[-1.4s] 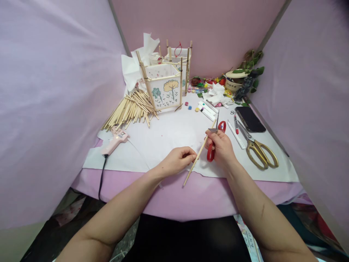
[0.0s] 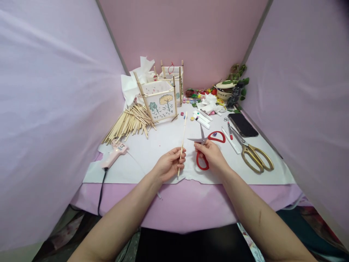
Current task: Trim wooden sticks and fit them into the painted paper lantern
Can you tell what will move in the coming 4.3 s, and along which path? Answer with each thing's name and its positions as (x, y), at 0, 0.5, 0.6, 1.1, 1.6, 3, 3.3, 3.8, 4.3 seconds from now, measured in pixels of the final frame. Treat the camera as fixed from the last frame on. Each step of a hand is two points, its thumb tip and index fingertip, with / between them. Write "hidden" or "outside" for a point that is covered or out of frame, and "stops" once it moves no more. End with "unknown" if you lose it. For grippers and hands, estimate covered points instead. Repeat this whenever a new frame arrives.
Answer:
red-handled scissors: (206, 143) (201, 147) (199, 147) (199, 149) (197, 149) (213, 142) (214, 141) (213, 142) (210, 143)
left hand: (184, 153)/(185, 151) (182, 149)/(184, 147) (183, 149)/(185, 147) (180, 149)/(181, 152) (181, 149)/(181, 151) (177, 144)/(181, 153) (182, 154)/(187, 148) (180, 151)/(184, 147) (188, 155)/(193, 154)
right hand: (195, 144)/(198, 146) (191, 146)/(192, 154) (190, 147)/(191, 155) (189, 149)/(190, 156) (188, 150)/(189, 157) (208, 135)/(207, 140) (208, 136)/(207, 139) (206, 137)/(207, 140) (202, 138)/(203, 141)

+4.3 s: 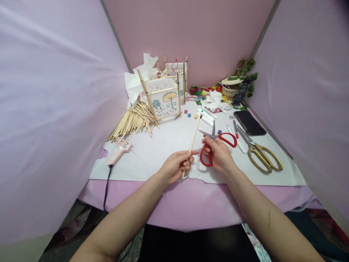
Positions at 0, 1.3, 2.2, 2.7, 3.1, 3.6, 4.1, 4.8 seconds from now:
wooden stick: (191, 146) (201, 154) (162, 130) (159, 132) (161, 132) stops
red-handled scissors: (215, 141) (213, 148) (228, 137) (199, 127) (190, 124) stops
left hand: (192, 153)/(198, 153) (196, 164)/(204, 166) (163, 134)/(169, 141) (162, 136)/(167, 136) (164, 137)/(168, 139) stops
right hand: (207, 137)/(208, 139) (205, 139)/(204, 140) (216, 139)/(219, 138) (191, 132)/(195, 131) (185, 123)/(188, 124) (208, 143)/(203, 134) (203, 161)/(194, 150) (212, 177)/(201, 165)

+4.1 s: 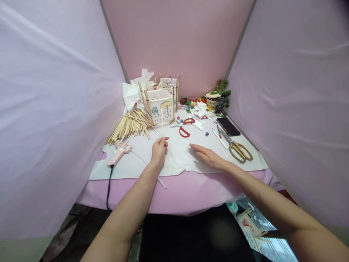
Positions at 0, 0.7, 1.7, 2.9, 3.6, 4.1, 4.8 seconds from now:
right hand: (197, 154)/(189, 146) (204, 164)/(195, 157) (201, 174)/(192, 162) (198, 186)/(193, 179) (201, 179)/(191, 174) (205, 176)/(195, 173) (207, 180)/(194, 174)

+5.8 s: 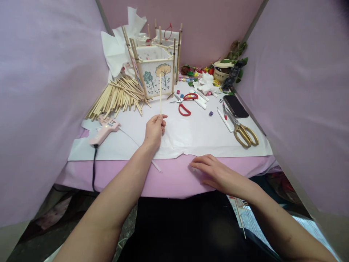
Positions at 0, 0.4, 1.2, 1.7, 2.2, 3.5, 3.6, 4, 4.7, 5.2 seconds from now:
bunch of translucent glue sticks: hidden hidden hidden (234, 111) (234, 111) (234, 111) (234, 111) (234, 111) (234, 107) (245, 103)
right hand: (205, 180)/(190, 168) (199, 172)/(195, 177) (203, 168)/(200, 171) (202, 173)/(196, 178) (208, 174)/(205, 177) (239, 193)/(241, 193) (240, 196)/(238, 193) (244, 178)/(239, 179) (232, 117)/(239, 112) (246, 114)/(247, 109)

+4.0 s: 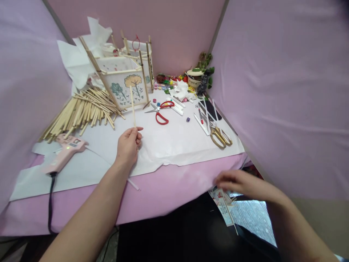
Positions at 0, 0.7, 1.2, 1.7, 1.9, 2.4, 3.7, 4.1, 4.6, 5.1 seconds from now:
wooden stick: (134, 119) (132, 119) (131, 119) (130, 122) (132, 121) (131, 120) (159, 132) (159, 134) (160, 130) (166, 124)
bunch of translucent glue sticks: (207, 114) (208, 112) (216, 108) (221, 95) (220, 93) (216, 101) hidden hidden hidden hidden
left hand: (139, 130)/(143, 129) (137, 128)/(141, 129) (137, 128)/(140, 129) (135, 129)/(140, 131) (136, 129)/(140, 130) (136, 128)/(140, 130) (159, 139)/(164, 140) (160, 140)/(165, 139) (160, 142)/(165, 137) (161, 141)/(159, 131)
right hand: (221, 181)/(218, 182) (208, 121)/(213, 116) (219, 118)/(219, 113) (225, 109)/(228, 101) (225, 105)/(226, 99) (224, 108)/(222, 106) (162, 134)/(158, 136) (162, 133)/(159, 137) (164, 132)/(159, 135) (164, 138)/(162, 139)

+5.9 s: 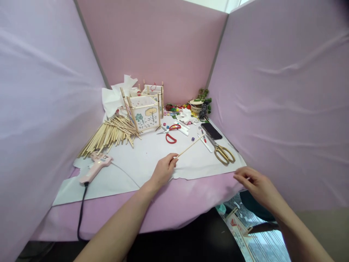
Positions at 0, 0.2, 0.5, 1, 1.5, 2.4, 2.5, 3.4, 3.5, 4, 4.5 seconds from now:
wooden stick: (185, 151) (191, 155) (191, 155) (188, 154) (188, 154) (177, 147) (175, 144) (209, 152) (206, 152) (198, 156) (218, 154)
paper lantern with painted flowers: (145, 114) (145, 114) (145, 114) (145, 114) (145, 114) (145, 114) (145, 114) (145, 114) (145, 114) (146, 112) (164, 131)
left hand: (177, 159)/(181, 158) (181, 163)/(184, 166) (180, 163)/(182, 168) (179, 162)/(181, 167) (179, 163)/(182, 166) (177, 157)/(178, 160) (175, 156)/(175, 158) (160, 145)/(159, 140) (144, 130)/(138, 124) (136, 116)/(136, 115) (149, 139)/(148, 138)
right hand: (234, 175)/(236, 177) (211, 171)/(210, 160) (206, 145)/(203, 147) (191, 150)/(188, 152) (194, 149)/(188, 151) (196, 151)/(191, 150) (195, 152)/(190, 148) (209, 149)/(204, 152) (206, 149)/(201, 153) (198, 152)/(194, 157) (217, 151)/(211, 155)

